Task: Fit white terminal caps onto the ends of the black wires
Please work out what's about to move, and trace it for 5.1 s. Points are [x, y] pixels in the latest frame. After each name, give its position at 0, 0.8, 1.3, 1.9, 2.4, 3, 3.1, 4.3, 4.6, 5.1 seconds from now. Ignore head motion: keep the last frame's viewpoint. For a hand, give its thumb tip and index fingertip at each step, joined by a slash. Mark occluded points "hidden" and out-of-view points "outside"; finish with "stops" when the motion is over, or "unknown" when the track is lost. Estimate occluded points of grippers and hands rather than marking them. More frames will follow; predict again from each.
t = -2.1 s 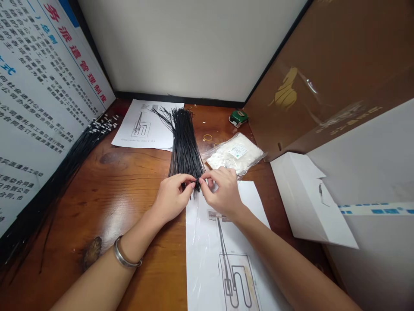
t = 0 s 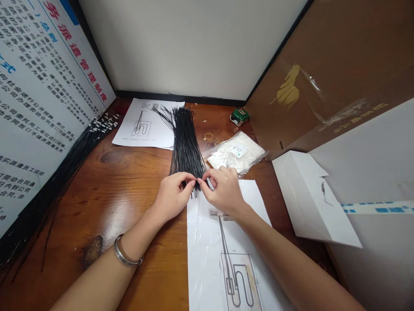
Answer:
black wire: hidden hidden [194, 172] [195, 175] [196, 183] [191, 194] [190, 197] [175, 234] [185, 236] [168, 238]
left hand: [192, 182]/[197, 183] [193, 183]/[197, 183] [193, 185]/[200, 179] [187, 185]/[200, 183] [186, 184]/[198, 179] [198, 189]/[195, 187] [200, 194]/[194, 189] [198, 187]/[193, 200] [196, 179]/[195, 185] [190, 173]/[195, 169]
right hand: [201, 179]/[205, 184] [206, 177]/[206, 183] [199, 185]/[200, 190] [204, 188]/[203, 195] [201, 183]/[191, 183] [202, 182]/[192, 172] [202, 182]/[190, 174] [205, 180]/[195, 174] [194, 194]/[186, 198] [237, 166]/[230, 163]

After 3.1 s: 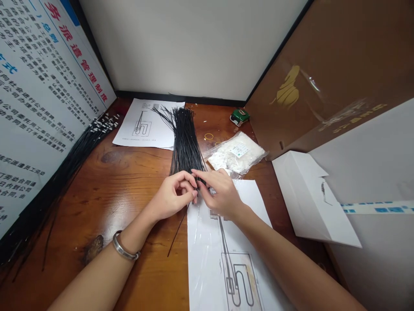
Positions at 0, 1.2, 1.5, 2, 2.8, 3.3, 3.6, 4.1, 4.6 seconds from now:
black wire: [191, 197] [176, 233] [185, 235] [168, 237] [155, 239] [166, 238] [168, 237] stops
white terminal cap: hidden hidden hidden hidden hidden [207, 159] [185, 161] [184, 165] [185, 165]
left hand: [200, 194]/[194, 189] [198, 186]/[193, 199] [196, 179]/[195, 184] [191, 173]/[196, 169] [191, 171]/[189, 175] [184, 164]/[181, 167] [185, 164]/[183, 166] [189, 166]/[186, 170] [189, 168]/[187, 171]
right hand: [202, 182]/[191, 173] [205, 180]/[196, 174] [194, 193]/[187, 198] [237, 166]/[230, 163] [231, 160]/[230, 161] [211, 163]/[208, 162] [188, 161]/[186, 162] [185, 166]/[185, 167] [187, 166]/[184, 164]

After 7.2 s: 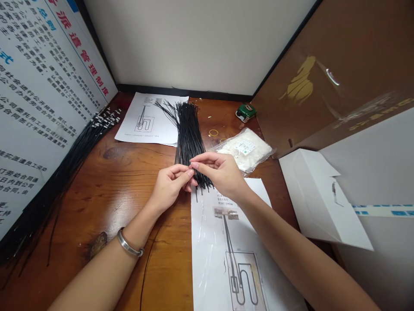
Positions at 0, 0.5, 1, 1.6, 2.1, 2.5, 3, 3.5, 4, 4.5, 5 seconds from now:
black wire: [155, 237] [165, 237] stops
left hand: [198, 171]/[195, 175] [194, 168]/[190, 170] [193, 168]/[192, 167] [194, 169]/[191, 173] [194, 169]/[192, 174] [193, 169]/[191, 174] [192, 169]/[192, 173] [192, 169]/[192, 174] [193, 170]/[193, 174] [194, 169]/[193, 172] [193, 169]/[191, 171]
right hand: [192, 165]/[191, 162] [193, 162]/[191, 162] [193, 163]/[193, 162] [193, 165]/[194, 166] stops

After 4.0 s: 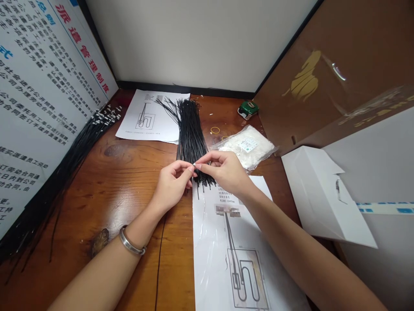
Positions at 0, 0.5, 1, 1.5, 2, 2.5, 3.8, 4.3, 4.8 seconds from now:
black wire: [162, 235] [164, 236] [164, 235] [163, 235] [165, 235] [164, 235] [166, 235] [166, 237] [142, 225]
left hand: [195, 167]/[194, 171] [196, 166]/[194, 169] [195, 165]/[193, 168] [195, 166]/[193, 169] [195, 165]/[193, 167] [197, 166]/[193, 169] [196, 167]/[194, 170] [196, 167]/[195, 169] [179, 163]/[183, 156]
right hand: [197, 165]/[197, 168] [196, 164]/[196, 166] [195, 164]/[197, 165] [193, 165]/[195, 167] [195, 164]/[196, 164] [193, 164]/[195, 166] [196, 164]/[197, 165] [197, 162]/[198, 163] [237, 133]/[234, 129]

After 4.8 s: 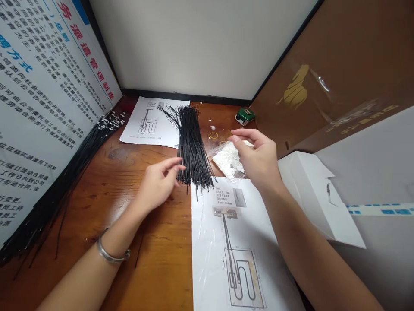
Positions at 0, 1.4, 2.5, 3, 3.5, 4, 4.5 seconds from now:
black wire: [145, 221] [86, 183] stops
black wire: hidden hidden [199, 174] [191, 195] [185, 212] [182, 235] [169, 236]
left hand: [179, 167]/[183, 160] [188, 170]/[193, 167] [201, 178]/[205, 183] [189, 164]/[198, 170] [195, 174]/[197, 197] [190, 164]/[192, 166] [195, 171]/[192, 160]
right hand: [232, 139]/[230, 136] [206, 170]/[205, 173] [203, 161]/[194, 167] [191, 203]/[188, 211] [194, 170]/[188, 169] [185, 190]/[181, 192] [227, 165]/[224, 168]

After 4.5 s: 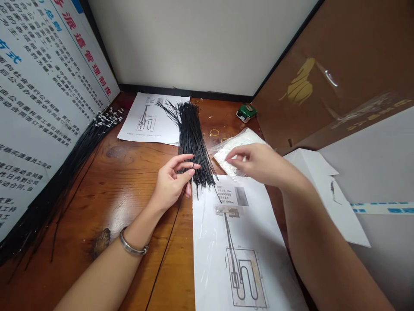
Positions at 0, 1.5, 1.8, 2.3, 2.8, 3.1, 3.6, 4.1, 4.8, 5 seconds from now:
white terminal cap: hidden hidden [209, 160] [198, 168] [200, 168] [200, 168] [200, 170] stops
left hand: [196, 170]/[194, 158] [203, 173]/[204, 173] [204, 172]/[202, 176] [205, 172]/[201, 175] [203, 172]/[201, 174] [203, 172]/[200, 176] [204, 172]/[200, 178] stops
right hand: [229, 163]/[226, 166] [242, 157]/[237, 158] [210, 162]/[209, 161] [200, 168]/[199, 170] [200, 170]/[200, 170] [200, 170]/[199, 170] [200, 171]/[202, 173] [204, 172]/[203, 176] stops

